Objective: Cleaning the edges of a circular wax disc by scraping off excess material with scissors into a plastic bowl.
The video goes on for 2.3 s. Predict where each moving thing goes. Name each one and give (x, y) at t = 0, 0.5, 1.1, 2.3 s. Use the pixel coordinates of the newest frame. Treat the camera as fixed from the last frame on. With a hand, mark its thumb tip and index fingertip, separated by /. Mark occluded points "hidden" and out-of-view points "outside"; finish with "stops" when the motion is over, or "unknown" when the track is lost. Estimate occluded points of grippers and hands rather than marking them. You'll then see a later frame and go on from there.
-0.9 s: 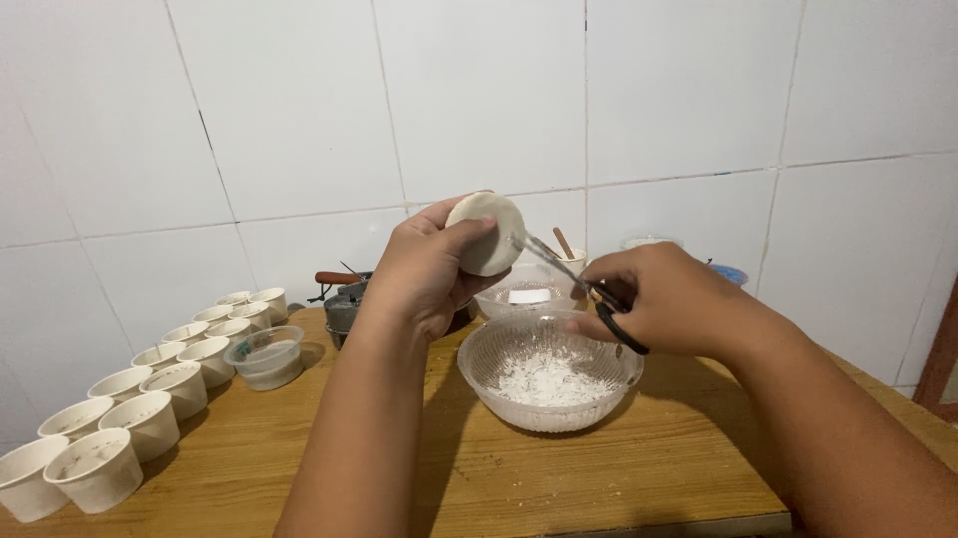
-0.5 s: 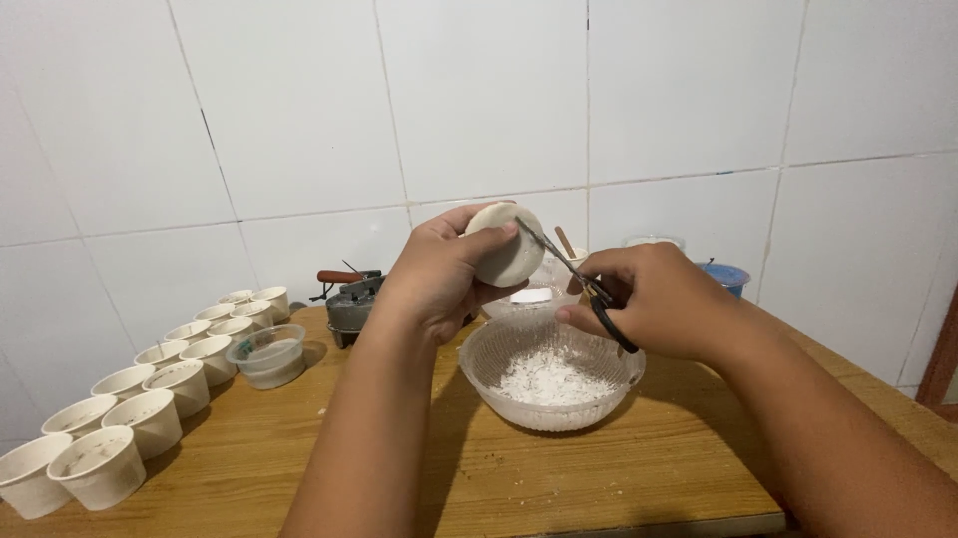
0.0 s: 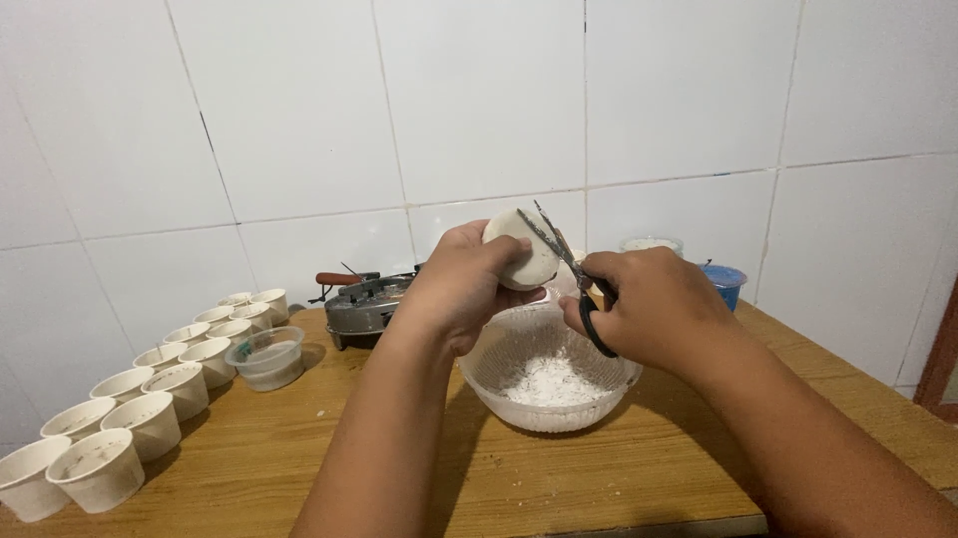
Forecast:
round off-white wax disc: (521, 250) (508, 250) (497, 250) (509, 261)
left hand: (531, 242)/(527, 233) (513, 243)/(509, 242) (498, 241)/(500, 242) (511, 252)/(512, 255)

